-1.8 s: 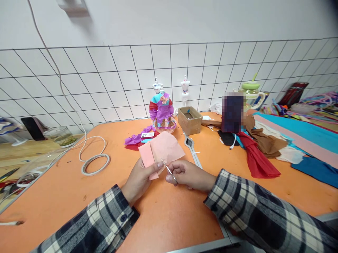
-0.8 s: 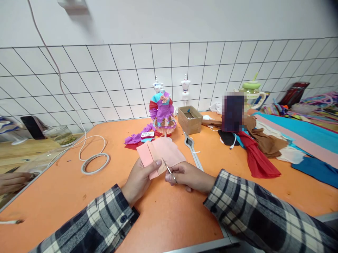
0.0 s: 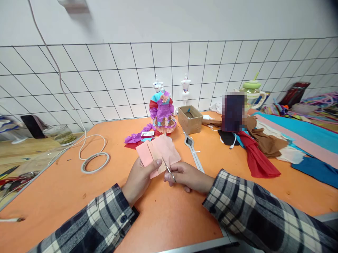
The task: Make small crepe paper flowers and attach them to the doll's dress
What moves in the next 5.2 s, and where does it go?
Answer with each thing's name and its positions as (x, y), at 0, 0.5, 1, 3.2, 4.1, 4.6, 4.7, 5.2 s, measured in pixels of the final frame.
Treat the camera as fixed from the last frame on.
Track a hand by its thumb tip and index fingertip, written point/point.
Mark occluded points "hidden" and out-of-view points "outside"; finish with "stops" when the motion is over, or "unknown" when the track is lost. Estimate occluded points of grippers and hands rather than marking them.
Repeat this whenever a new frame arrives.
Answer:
folded pink crepe paper sheet: (150, 157) (150, 157) (150, 157) (150, 158) (148, 157) (149, 157) (149, 157) (155, 166)
thin pale pink crepe paper piece: (170, 150) (170, 149) (171, 154) (174, 155) (174, 157) (174, 158) (174, 158) (174, 153)
right hand: (162, 177)/(166, 182) (162, 178)/(168, 181) (160, 179)/(168, 180) (163, 178)/(167, 177) (163, 180)/(167, 176) (160, 181)/(166, 176) (159, 181)/(168, 176) (165, 176)/(170, 174)

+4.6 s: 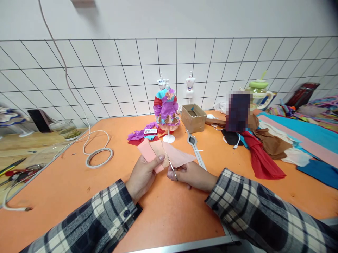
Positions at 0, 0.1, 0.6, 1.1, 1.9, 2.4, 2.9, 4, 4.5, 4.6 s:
small metal scissors: (173, 169) (173, 169) (175, 163) (177, 179) stops
folded pink crepe paper sheet: (153, 153) (153, 153) (158, 162) (158, 185) (158, 191) (159, 195) (158, 196) (160, 198) stops
thin pale pink crepe paper piece: (177, 155) (178, 155) (178, 150) (177, 165) (174, 168) (176, 177) (172, 168) (173, 171) stops
left hand: (166, 155)/(167, 148) (166, 156)/(166, 146) (152, 148)/(134, 132) (160, 173)/(165, 146) (164, 175)/(166, 169) (166, 178)/(172, 170) (164, 173)/(167, 172) (168, 179)/(166, 178) (171, 181)/(167, 181) (171, 181)/(168, 181)
right hand: (163, 177)/(170, 173) (163, 177)/(171, 173) (168, 172)/(173, 171) (181, 194)/(170, 189) (188, 196)/(176, 179) (186, 198)/(172, 181) (183, 198)/(175, 178) (181, 193)/(176, 178) (180, 191)/(174, 178) (180, 190)/(175, 178)

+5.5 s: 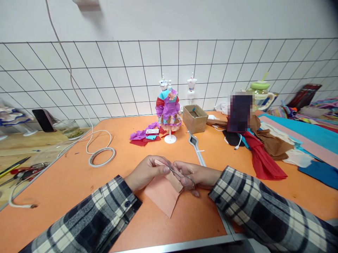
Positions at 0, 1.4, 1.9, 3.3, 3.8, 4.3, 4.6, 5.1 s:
left hand: (170, 171)/(170, 171) (172, 175)/(174, 170) (170, 172)/(171, 174) (173, 176)/(172, 179) (169, 164)/(172, 164) (169, 168)/(172, 170) (170, 170)/(172, 171) (172, 172)/(172, 175)

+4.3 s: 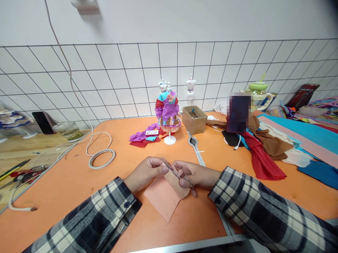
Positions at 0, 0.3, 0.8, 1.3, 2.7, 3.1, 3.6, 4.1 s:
small metal scissors: (178, 176) (178, 177) (177, 177) (176, 175) (175, 171) (174, 170) (172, 169) (183, 153)
folded pink crepe paper sheet: (166, 195) (166, 195) (165, 197) (165, 197) (164, 197) (162, 174) (163, 177) (174, 154)
thin pale pink crepe paper piece: hidden hidden hidden hidden hidden (159, 152) (157, 153) (153, 169)
left hand: (168, 169)/(171, 172) (170, 171)/(172, 172) (171, 173)/(172, 176) (173, 176)/(171, 178) (174, 173)/(172, 176) (153, 148)/(154, 147) (151, 147)/(151, 145) (150, 157)/(154, 153)
right hand: (179, 186)/(176, 175) (178, 186)/(175, 175) (178, 185)/(176, 174) (177, 182)/(176, 174) (177, 173)/(174, 170) (171, 185)/(169, 166) (175, 178)/(170, 166) (187, 158)/(180, 154)

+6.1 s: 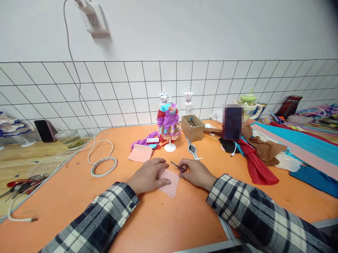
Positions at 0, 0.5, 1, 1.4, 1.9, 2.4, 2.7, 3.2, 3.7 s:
small metal scissors: (178, 167) (181, 165) (195, 150) (185, 162) (190, 156) (191, 153) (193, 152) (181, 178) (179, 180)
thin pale pink crepe paper piece: (170, 183) (171, 175) (177, 160) (174, 181) (170, 169) (174, 168) (173, 164) (160, 156) (166, 159)
left hand: (169, 181)/(170, 167) (167, 171)/(167, 168) (172, 173)/(166, 151) (173, 182)/(173, 161) (166, 169)/(169, 162) (175, 174)/(181, 162) (172, 170)/(174, 161) (165, 162)/(164, 154) (172, 168)/(171, 163)
right hand: (182, 174)/(180, 170) (174, 172)/(178, 165) (187, 155)/(191, 153) (178, 173)/(180, 167) (182, 163)/(183, 158) (183, 161)/(185, 155) (184, 158)/(184, 155) (175, 185)/(175, 190) (173, 190)/(175, 191)

